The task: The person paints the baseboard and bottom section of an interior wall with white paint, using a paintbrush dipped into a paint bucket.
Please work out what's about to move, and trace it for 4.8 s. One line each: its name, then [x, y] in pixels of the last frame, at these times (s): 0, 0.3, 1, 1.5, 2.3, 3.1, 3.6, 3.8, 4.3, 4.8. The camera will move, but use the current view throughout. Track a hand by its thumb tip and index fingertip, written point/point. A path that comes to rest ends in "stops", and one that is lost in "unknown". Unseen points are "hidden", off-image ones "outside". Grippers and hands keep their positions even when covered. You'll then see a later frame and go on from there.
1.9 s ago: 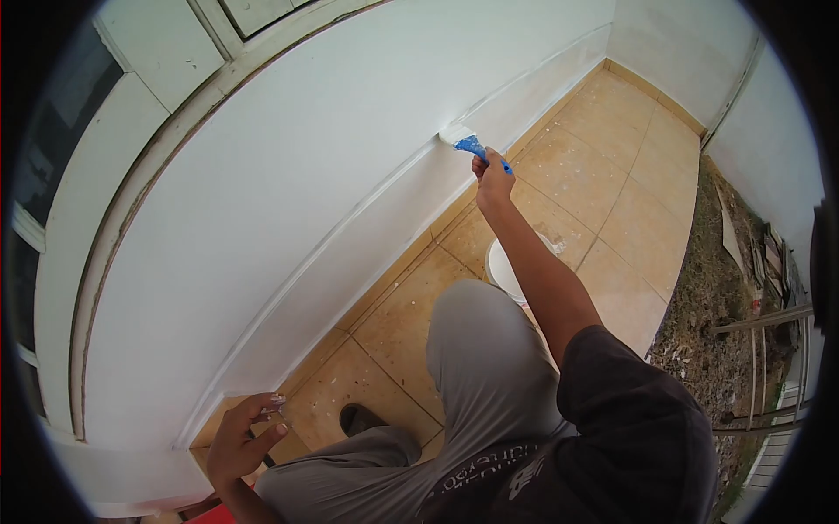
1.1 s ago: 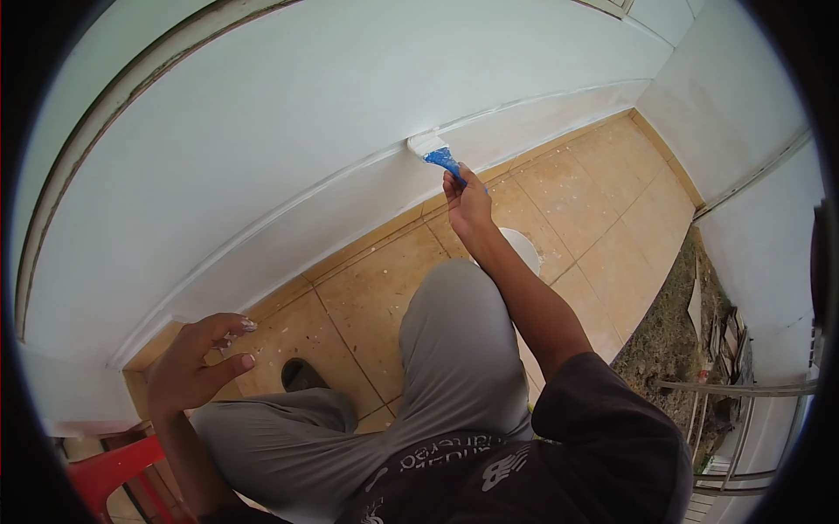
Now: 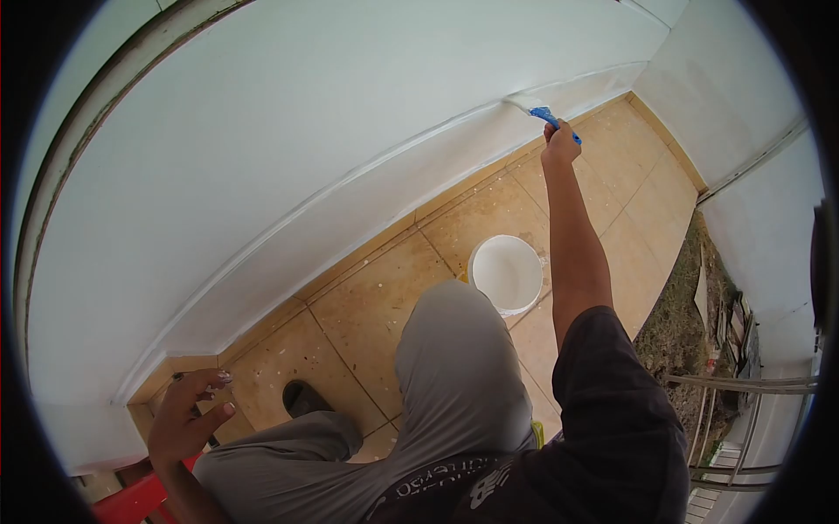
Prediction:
paintbrush with blue handle: [544, 115] [537, 118] [502, 136] [462, 156] [447, 163] [495, 137] [453, 156] [518, 125] [506, 128] [385, 196]
left hand: [232, 412]/[222, 379] [234, 410]/[224, 376] [233, 409]/[225, 379] [232, 412]/[223, 380] [227, 425]/[218, 393] [224, 426]/[215, 395] [227, 416]/[219, 386] [229, 416]/[221, 386] stops
right hand: [562, 120]/[558, 122] [554, 123]/[549, 123] [526, 140]/[518, 138] [486, 163]/[479, 158] [473, 170]/[464, 165] [516, 144]/[509, 141] [484, 156]/[473, 153] [540, 129]/[533, 129] [525, 136]/[517, 134] [411, 200]/[403, 194]

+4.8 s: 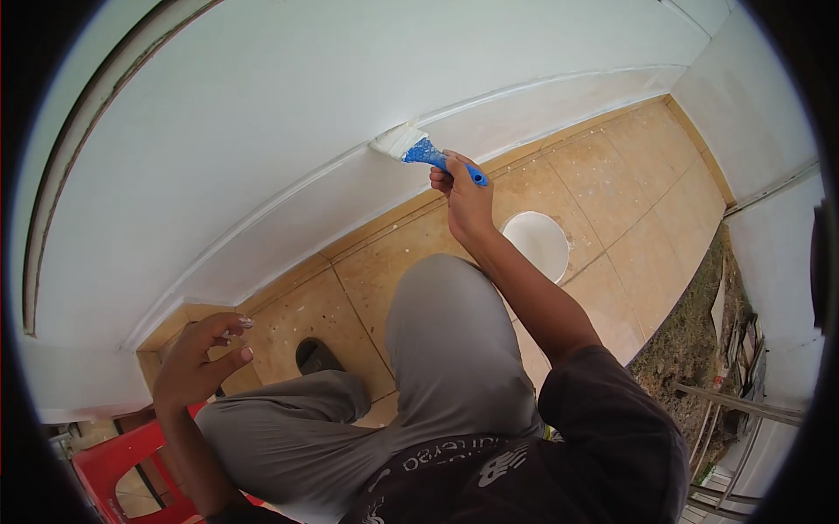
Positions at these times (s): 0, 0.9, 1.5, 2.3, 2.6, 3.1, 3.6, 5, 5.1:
paintbrush with blue handle: [425, 153] [401, 172] [363, 185] [597, 128] [590, 221] [634, 229] [647, 166] [585, 239] [584, 239]
left hand: [249, 355]/[244, 324] [221, 386]/[216, 362] [226, 372]/[223, 351] [230, 359]/[228, 341] [243, 348]/[239, 332] [294, 381]/[287, 330] [351, 377]/[344, 344] [489, 389]/[490, 347] [460, 384]/[458, 342]
right hand: [450, 159]/[442, 154] [414, 185]/[415, 177] [389, 182]/[384, 182] [609, 144]/[606, 143] [610, 236]/[603, 233] [663, 242]/[651, 237] [696, 168]/[678, 172] [590, 208]/[595, 222] [586, 212]/[592, 225]

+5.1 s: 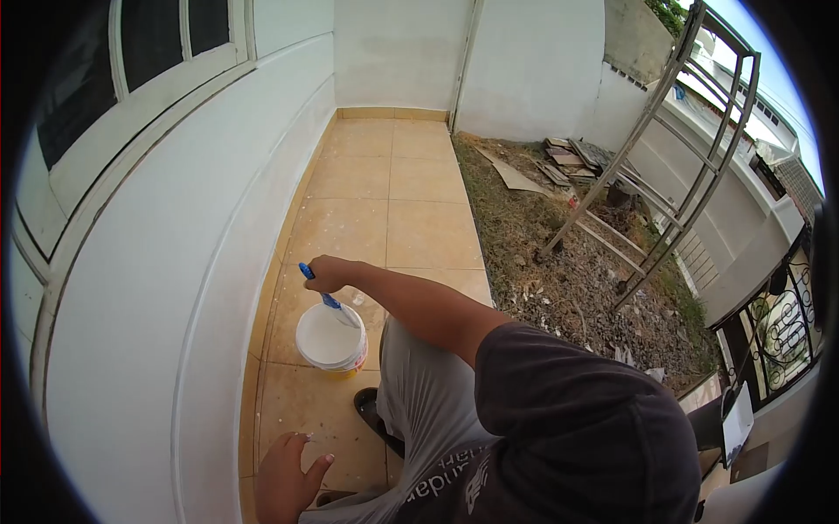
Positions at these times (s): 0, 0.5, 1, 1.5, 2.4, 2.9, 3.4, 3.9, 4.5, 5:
paintbrush with blue handle: [328, 299] [309, 299] [320, 313] stops
left hand: [329, 460]/[304, 442] [267, 482]/[246, 468] [258, 463]/[237, 445] [264, 463]/[244, 446] [270, 463]/[249, 445] stops
right hand: [308, 285]/[323, 285] [296, 290]/[309, 290] [311, 308]/[317, 307] [317, 308]/[321, 308] [318, 307]/[322, 308] stops

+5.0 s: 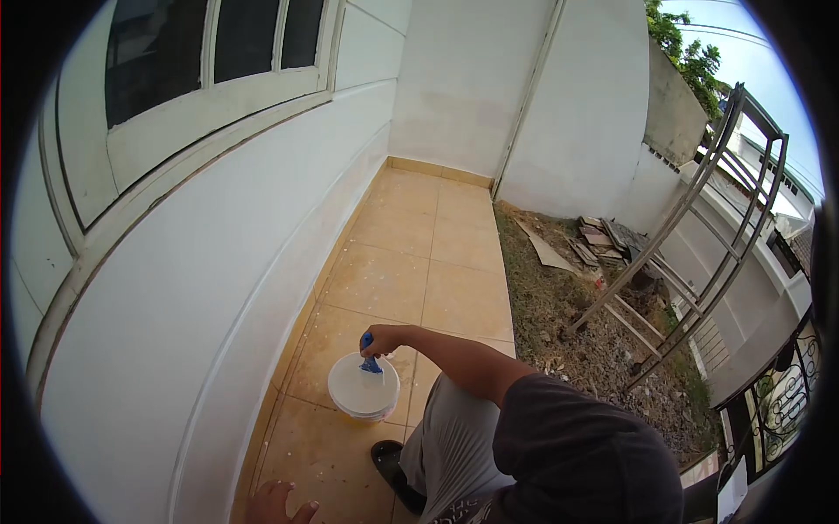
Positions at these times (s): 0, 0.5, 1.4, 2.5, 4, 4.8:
paintbrush with blue handle: [370, 362] [364, 373] [360, 374] stops
left hand: [312, 504]/[288, 483] [305, 516]/[282, 494] outside/[274, 510] stops
right hand: [365, 352]/[368, 352] [358, 364]/[361, 366] [355, 368]/[356, 367] stops

